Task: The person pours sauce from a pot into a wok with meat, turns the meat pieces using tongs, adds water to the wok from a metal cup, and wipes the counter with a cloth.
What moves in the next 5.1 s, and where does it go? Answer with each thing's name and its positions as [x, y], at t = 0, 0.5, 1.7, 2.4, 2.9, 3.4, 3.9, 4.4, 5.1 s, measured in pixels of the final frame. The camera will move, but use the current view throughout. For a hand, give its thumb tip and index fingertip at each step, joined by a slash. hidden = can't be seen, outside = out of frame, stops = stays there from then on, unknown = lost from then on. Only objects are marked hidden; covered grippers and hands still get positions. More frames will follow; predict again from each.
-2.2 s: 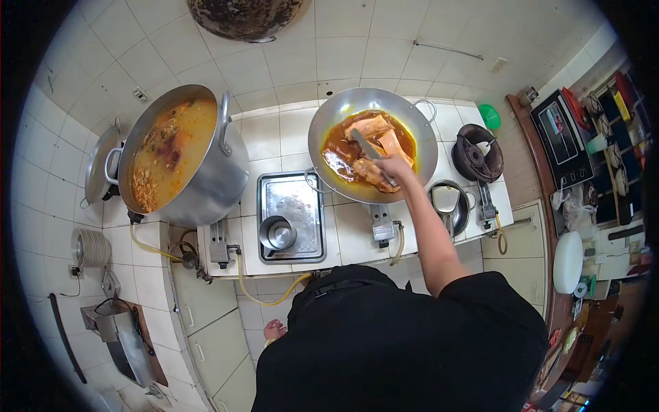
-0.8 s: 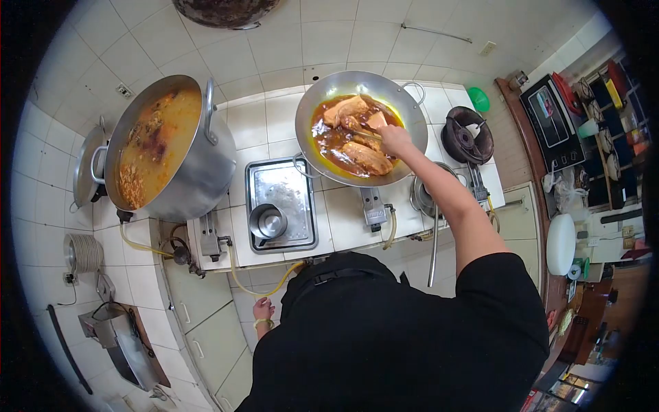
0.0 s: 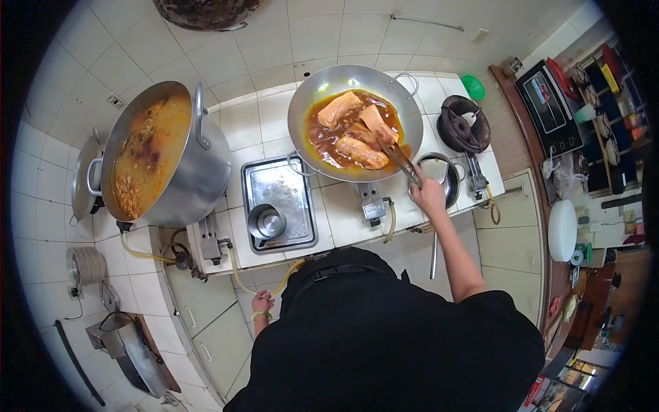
metal tongs: [399, 161] [398, 154] [400, 138] [392, 117] [380, 130] [382, 133] [363, 142] [373, 135] [341, 126]
pork belly slab with dark edge: [378, 124] [378, 124] [381, 115] [376, 107] [377, 114] stops
pork belly strip: [364, 135] [365, 136] [351, 124] [351, 124] [351, 124] [370, 135] [366, 128] stops
pork belly strip: [361, 152] [361, 152] [361, 152] [361, 152] [361, 152] [361, 152] [339, 133] [347, 137] [347, 137]
left hand: [267, 293]/[266, 291] [272, 300]/[270, 298] [272, 304]/[270, 300] [276, 306]/[274, 304] [279, 308]/[278, 306] [276, 302]/[274, 298] [276, 303]/[274, 300] [279, 310]/[279, 309] [280, 308]/[277, 306]
right hand: [415, 187]/[417, 169] [425, 168]/[419, 157] [409, 147]/[406, 147] [400, 131]/[403, 126] [390, 140]/[387, 124] [402, 148]/[402, 140] [374, 156]/[374, 150] [390, 148]/[391, 144] [359, 135]/[355, 125]

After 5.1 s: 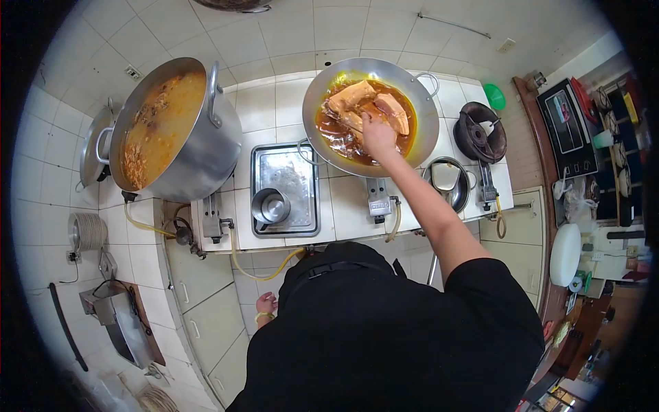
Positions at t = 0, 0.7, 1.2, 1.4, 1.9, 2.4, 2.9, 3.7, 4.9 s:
metal tongs: [355, 118] [370, 100] [403, 97] [409, 98] [360, 99] [359, 101] [358, 102] [409, 116] [412, 134]
pork belly slab: [350, 97] [338, 89] [366, 91] [369, 92] [357, 96] stops
right hand: [372, 130]/[370, 119] [379, 116]/[375, 109] [410, 112]/[412, 102] [414, 111]/[418, 104] [376, 115]/[377, 107] [373, 116]/[373, 106] [371, 123]/[372, 108] [415, 132]/[420, 121] [420, 146]/[423, 141]

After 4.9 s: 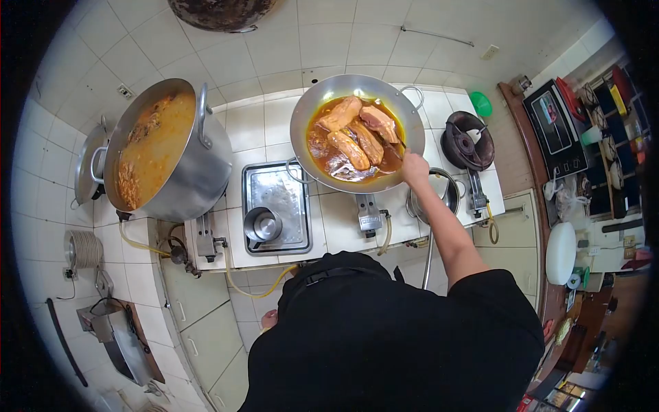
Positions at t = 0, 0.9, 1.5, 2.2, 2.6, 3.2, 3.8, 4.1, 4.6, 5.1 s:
metal tongs: [398, 148] [398, 146] [398, 130] [412, 133] [399, 130] [402, 148] [385, 135] [388, 131] [391, 174] [390, 162]
left hand: [277, 311]/[276, 309] [270, 308]/[270, 306] [270, 304]/[269, 302] [272, 308]/[271, 306] [268, 307]/[265, 305] [269, 304]/[266, 301] [268, 303]/[266, 301] [269, 305]/[267, 302] [273, 308]/[271, 305] [266, 299]/[265, 297]
right hand: [406, 160]/[409, 154] [408, 160]/[410, 158] [407, 147]/[409, 143] [421, 151]/[422, 141] [415, 143]/[410, 131] [420, 159]/[419, 158] [391, 146]/[392, 140] [399, 144]/[400, 131] [411, 186]/[405, 168] [403, 177]/[402, 167]

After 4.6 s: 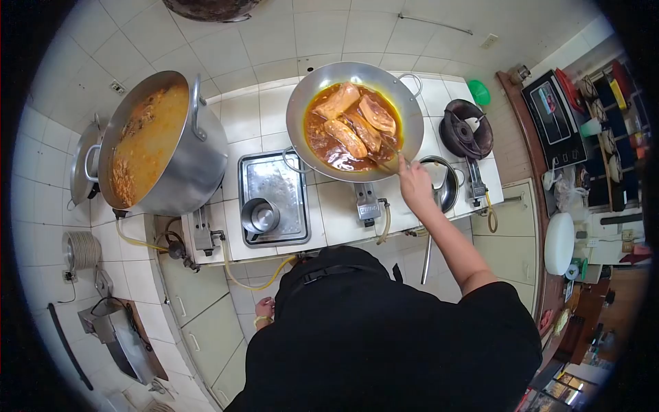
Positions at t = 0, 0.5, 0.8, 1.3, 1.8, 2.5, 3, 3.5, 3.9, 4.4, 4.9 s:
metal tongs: [390, 162] [389, 149] [396, 164] [397, 158] [378, 141] [379, 154] [369, 141] [385, 169] [364, 159] [363, 133] [372, 138]
left hand: [273, 300]/[271, 297] [266, 291]/[265, 289] [269, 298]/[267, 296] [269, 294]/[268, 292] [267, 294]/[265, 292] [269, 298]/[267, 296] [270, 303]/[268, 301] [265, 304]/[264, 302] [262, 290]/[261, 287] [264, 298]/[263, 296] [264, 290]/[263, 288]
right hand: [410, 174]/[405, 156] [402, 165]/[401, 155] [401, 167]/[399, 174] [407, 182]/[414, 173] [388, 155]/[389, 136] [386, 166]/[381, 149] [385, 161]/[381, 145] [391, 182]/[395, 189] [378, 179]/[381, 159] [381, 152]/[380, 134] [382, 155]/[383, 142]

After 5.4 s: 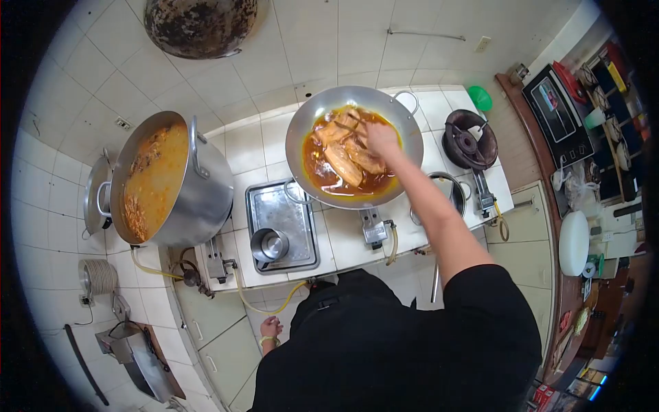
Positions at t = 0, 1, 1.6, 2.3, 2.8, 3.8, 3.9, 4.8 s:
metal tongs: [354, 127] [461, 231] [445, 206] [439, 209] [439, 209] [461, 226] [457, 229] [275, 249]
left hand: [277, 318]/[276, 316] [302, 323]/[300, 319] [339, 369]/[338, 367] [383, 353]/[378, 351] [380, 379]/[377, 378] [362, 348]/[358, 346] [351, 348]/[348, 346] [278, 359]/[278, 356]
right hand: [372, 137]/[371, 128] [463, 261]/[472, 261] [444, 233]/[456, 225] [466, 237]/[480, 220] [462, 247]/[462, 244] [487, 237]/[481, 243] [494, 248]/[485, 252] [276, 275]/[285, 270]

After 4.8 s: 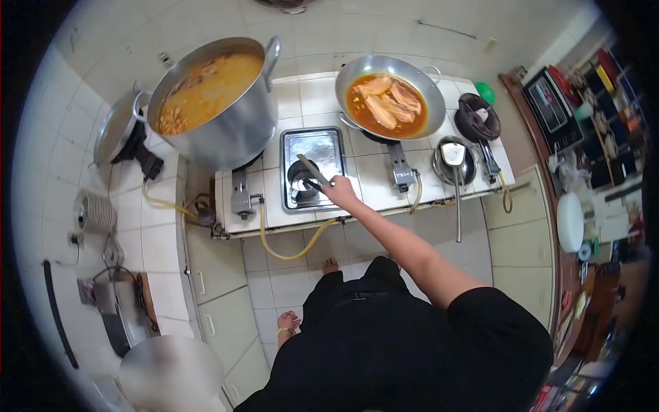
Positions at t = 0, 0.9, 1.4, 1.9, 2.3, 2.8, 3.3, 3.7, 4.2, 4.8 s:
left hand: [292, 314]/[292, 311] [344, 284]/[344, 279] [445, 269]/[440, 271] [521, 265]/[516, 266] [545, 243]/[542, 243] [563, 247]/[561, 245] [561, 274]/[559, 273] [515, 319]/[515, 321] [461, 320]/[457, 323] [387, 328]/[388, 331]
right hand: [323, 187]/[330, 186] [455, 257]/[455, 257] [477, 293]/[474, 293] [500, 300]/[497, 300] [532, 275]/[530, 276] [552, 255]/[550, 254] [550, 254]/[547, 252] [527, 258]/[523, 252] [471, 220]/[461, 223] [468, 213]/[471, 219]

